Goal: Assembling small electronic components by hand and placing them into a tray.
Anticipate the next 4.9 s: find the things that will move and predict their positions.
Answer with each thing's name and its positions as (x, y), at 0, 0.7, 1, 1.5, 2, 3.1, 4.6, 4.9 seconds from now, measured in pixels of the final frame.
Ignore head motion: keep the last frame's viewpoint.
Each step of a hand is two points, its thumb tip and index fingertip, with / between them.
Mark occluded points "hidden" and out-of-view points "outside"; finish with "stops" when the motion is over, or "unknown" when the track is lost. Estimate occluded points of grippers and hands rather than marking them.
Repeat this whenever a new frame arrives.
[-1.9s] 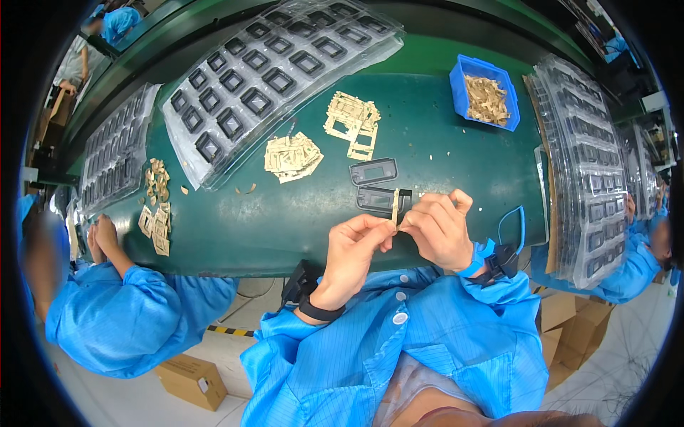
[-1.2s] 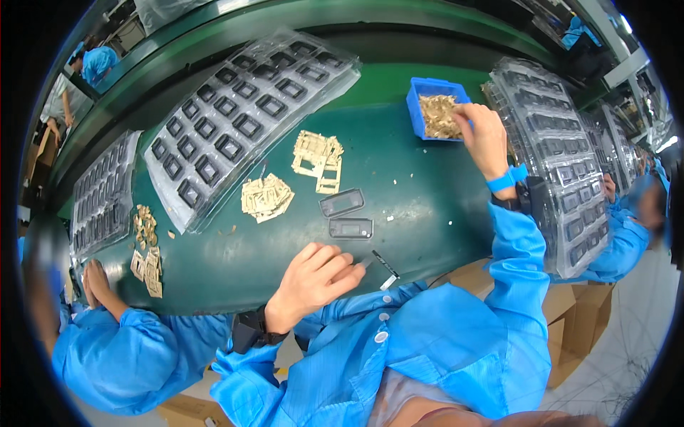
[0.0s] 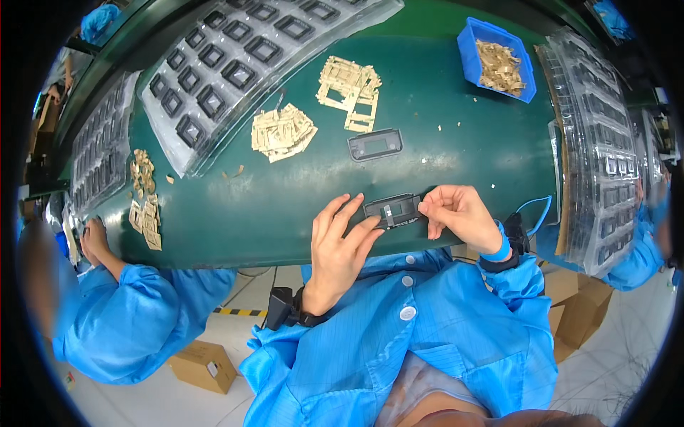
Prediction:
left hand: (376, 230)/(372, 217) (380, 237)/(381, 221) (380, 237)/(385, 216) (380, 237)/(384, 215) (379, 236)/(380, 221) (377, 235)/(380, 218) (372, 235)/(392, 222) (357, 236)/(399, 218)
right hand: (421, 205)/(421, 211) (411, 209)/(416, 214) (412, 210)/(416, 215) (412, 209)/(416, 215) (412, 209)/(416, 215) (411, 225)/(403, 193) (410, 225)/(401, 195) (414, 222)/(413, 194)

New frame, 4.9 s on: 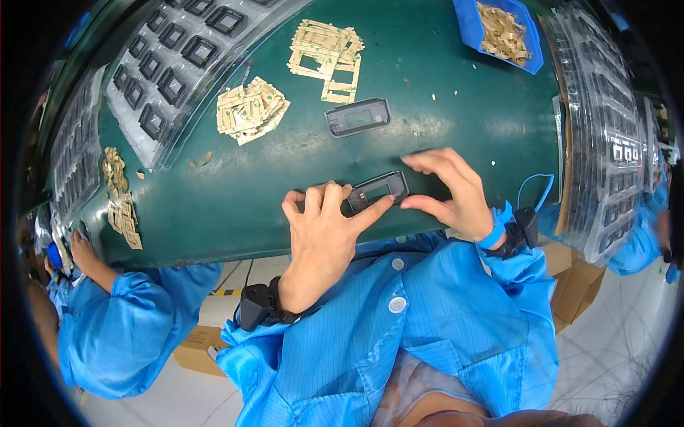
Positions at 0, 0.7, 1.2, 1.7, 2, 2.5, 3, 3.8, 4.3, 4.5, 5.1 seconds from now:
tan backing paper strip: hidden hidden hidden (380, 180) (377, 180) (378, 177) hidden hidden (532, 25) hidden hidden
left hand: (341, 218)/(388, 198) (363, 218)/(368, 203) (364, 217)/(361, 191) (370, 213)/(368, 186) (369, 210)/(373, 185) (370, 208)/(362, 188) (379, 207)/(368, 192) (378, 207)/(368, 192) (369, 217)/(360, 198) (367, 219)/(356, 197) (375, 191)/(369, 172)
right hand: (406, 202)/(403, 171) (414, 206)/(404, 190) (406, 201)/(395, 174) (405, 201)/(391, 173) (409, 199)/(390, 174) (410, 187)/(397, 167) (386, 184)/(371, 178) (385, 181)/(375, 175) (543, 38)/(539, 26) (540, 46)/(538, 34) (389, 184)/(392, 166)

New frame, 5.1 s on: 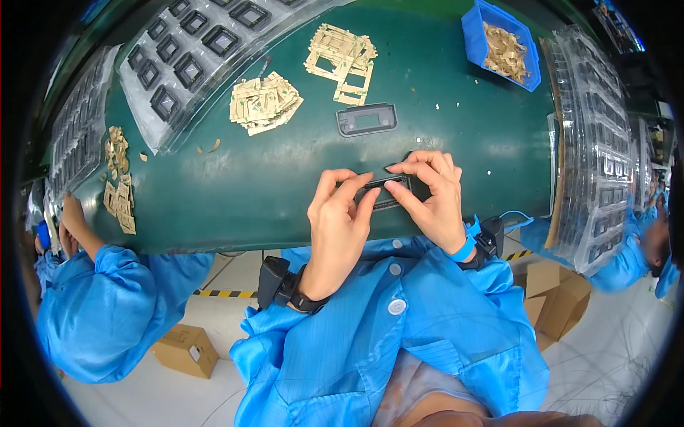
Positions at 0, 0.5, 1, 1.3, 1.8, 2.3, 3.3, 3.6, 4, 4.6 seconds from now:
left hand: (376, 192)/(371, 174) (376, 186)/(372, 178) (374, 185)/(370, 178) (374, 183)/(371, 177) (375, 183)/(370, 178) (374, 185)/(370, 179) (364, 192)/(361, 186) (360, 195)/(361, 187) (361, 202)/(365, 191) (365, 188)/(361, 187)
right hand: (389, 187)/(393, 170) (389, 183)/(393, 175) (388, 182)/(392, 175) (388, 180)/(392, 173) (393, 180)/(397, 172) (394, 180)/(396, 173) (404, 184)/(404, 177) (403, 191)/(399, 179) (386, 194)/(399, 189) (407, 187)/(403, 176)

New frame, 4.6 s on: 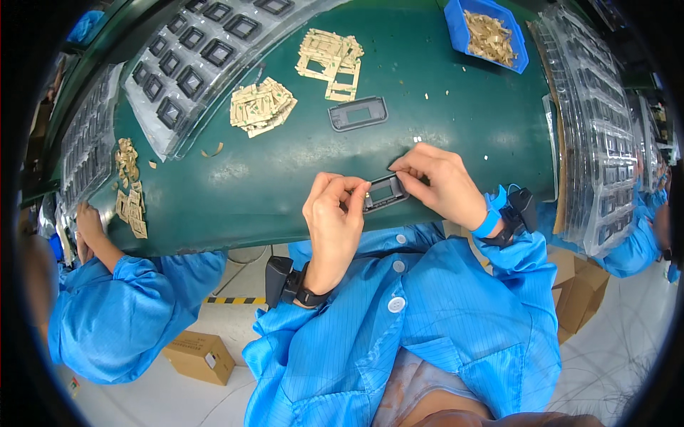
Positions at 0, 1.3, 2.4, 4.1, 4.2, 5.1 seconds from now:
black plastic housing with window: (383, 192) (381, 178) (379, 181) (404, 181) (404, 181) (404, 199)
tan backing paper strip: hidden hidden (377, 174) (398, 170) (398, 170) (404, 227)
left hand: (363, 181)/(360, 181) (372, 190)/(379, 165) (361, 199)/(362, 175) (411, 213)/(399, 174) (412, 213)/(400, 174) (389, 207)/(394, 175)
right hand: (405, 179)/(399, 168) (403, 181)/(398, 155) (408, 191)/(396, 170) (408, 168)/(409, 161) (407, 168)/(409, 161) (415, 227)/(420, 222)

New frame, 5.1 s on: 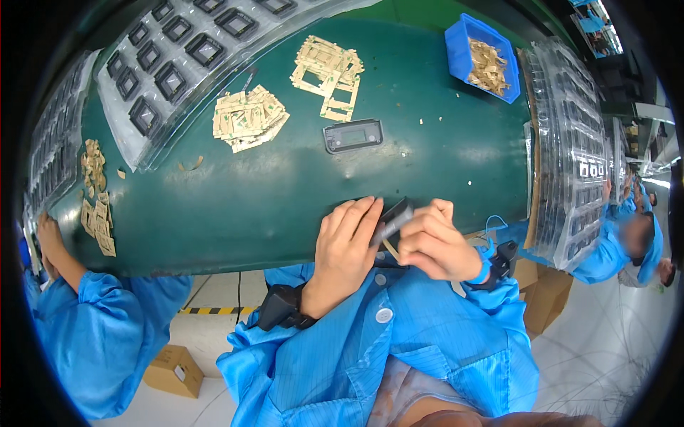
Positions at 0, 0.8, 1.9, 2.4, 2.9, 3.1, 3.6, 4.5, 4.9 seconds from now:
black plastic housing with window: (391, 222) (399, 214) (387, 216) (374, 207) (373, 220) stops
tan backing paper strip: (391, 250) (407, 203) hidden hidden hidden hidden hidden hidden hidden
left hand: (375, 229)/(382, 198) (410, 238)/(388, 174) (379, 253)/(402, 186) (371, 228)/(353, 174) (365, 223)/(359, 201) (367, 216)/(359, 200) (367, 209)/(359, 201) stops
right hand: (402, 250)/(408, 245) (414, 194)/(413, 190) (488, 99)/(490, 90) (388, 215)/(396, 180) (382, 219)/(386, 200) (382, 212)/(384, 199) (382, 208)/(383, 199) (380, 206)/(385, 198) (386, 204)/(387, 197)

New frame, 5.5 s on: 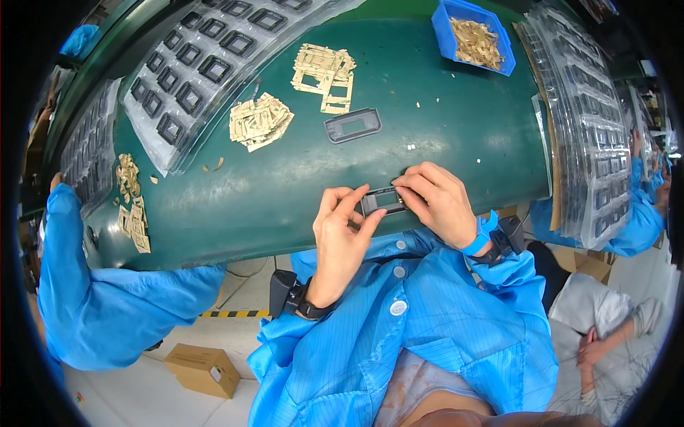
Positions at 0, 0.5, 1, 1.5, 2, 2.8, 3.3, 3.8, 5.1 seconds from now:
black plastic housing with window: (386, 200) (382, 200) (385, 199) (379, 166) (387, 145) (401, 169) (376, 160) (380, 171) (410, 122)
left hand: (375, 207)/(367, 188) (385, 214)/(369, 186) (384, 216)/(367, 187) (371, 195)/(356, 154) (374, 176)/(352, 125) (391, 193)/(384, 162) (385, 184)/(373, 156) (358, 173)/(359, 146) (345, 147)/(343, 121)
right hand: (403, 190)/(399, 180) (379, 193)/(401, 186) (404, 188)/(400, 182) (415, 168)/(400, 138) (419, 161)/(404, 112) (410, 152)/(387, 130) (400, 187)/(389, 137) (405, 189)/(387, 147) (409, 141)/(417, 107)

